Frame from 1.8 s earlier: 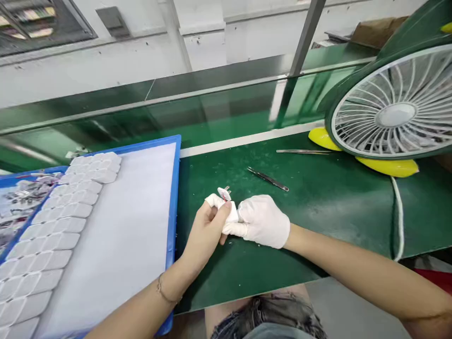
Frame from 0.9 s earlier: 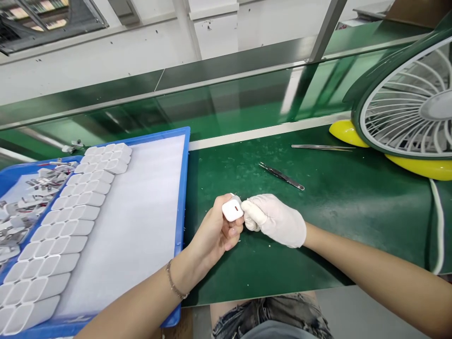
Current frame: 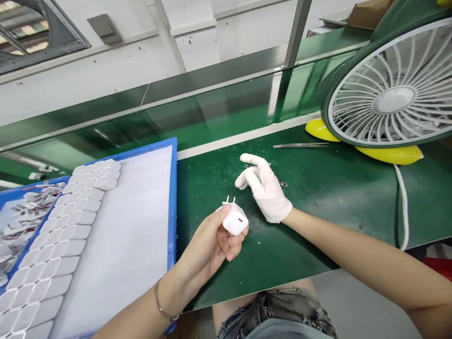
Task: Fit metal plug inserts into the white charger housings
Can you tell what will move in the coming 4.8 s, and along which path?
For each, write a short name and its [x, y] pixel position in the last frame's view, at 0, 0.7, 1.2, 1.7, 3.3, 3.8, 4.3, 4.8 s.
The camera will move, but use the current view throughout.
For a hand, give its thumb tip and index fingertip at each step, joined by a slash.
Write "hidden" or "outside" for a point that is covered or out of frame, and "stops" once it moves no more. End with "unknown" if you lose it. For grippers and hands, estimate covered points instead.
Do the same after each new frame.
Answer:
white charger housing with wired plug insert: [235, 219] [214, 219] [212, 231] [213, 217] outside hidden hidden hidden
left hand: [233, 202]/[241, 220] [218, 228]/[210, 199] [225, 232]/[220, 202] [232, 221]/[231, 220] outside [10, 230]/outside [88, 210]/[93, 212] [114, 187]/[116, 189]
right hand: [245, 171]/[243, 158] [244, 166]/[239, 169] [244, 168]/[238, 172] [220, 232]/[216, 217] unknown

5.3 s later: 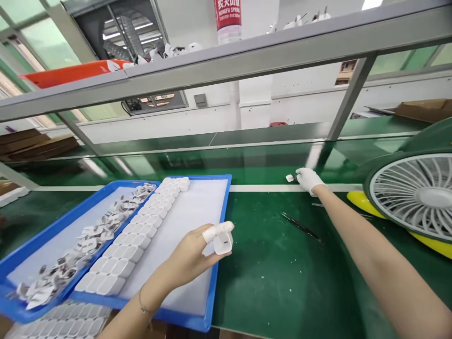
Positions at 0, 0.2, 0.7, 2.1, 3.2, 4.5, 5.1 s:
white charger housing: [222, 243] [229, 247] [248, 213] [273, 235] [269, 237] [271, 232] [275, 234]
metal plug insert with white cap and wires: [292, 178] [303, 167] [280, 210] [283, 239] [266, 228] [278, 245] [288, 246]
left hand: [227, 251]/[236, 227] [238, 269]/[237, 234] [263, 220]/[257, 205] [271, 242]/[278, 232] [271, 232]/[261, 236] [268, 237]/[279, 225] [275, 242]/[285, 229]
right hand: [294, 169]/[292, 169] [300, 169]/[296, 164] [288, 213]/[287, 197] [278, 240]/[270, 219] [272, 240]/[273, 226] [284, 234]/[279, 217] [277, 249]/[276, 217]

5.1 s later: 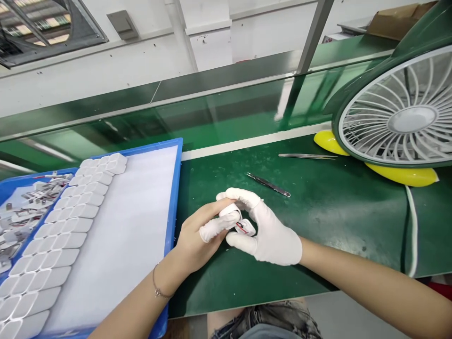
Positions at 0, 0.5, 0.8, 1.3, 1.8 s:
white charger housing: [230, 214] [232, 214] [240, 219] [240, 218] [225, 209]
left hand: [230, 224]/[240, 208] [230, 223]/[240, 206] [232, 227]/[244, 210] [232, 225]/[245, 211] [228, 220]/[225, 201]
right hand: [231, 235]/[225, 196] [231, 226]/[229, 199] [233, 230]/[225, 209] [234, 228]/[219, 206] [245, 204]/[227, 189]

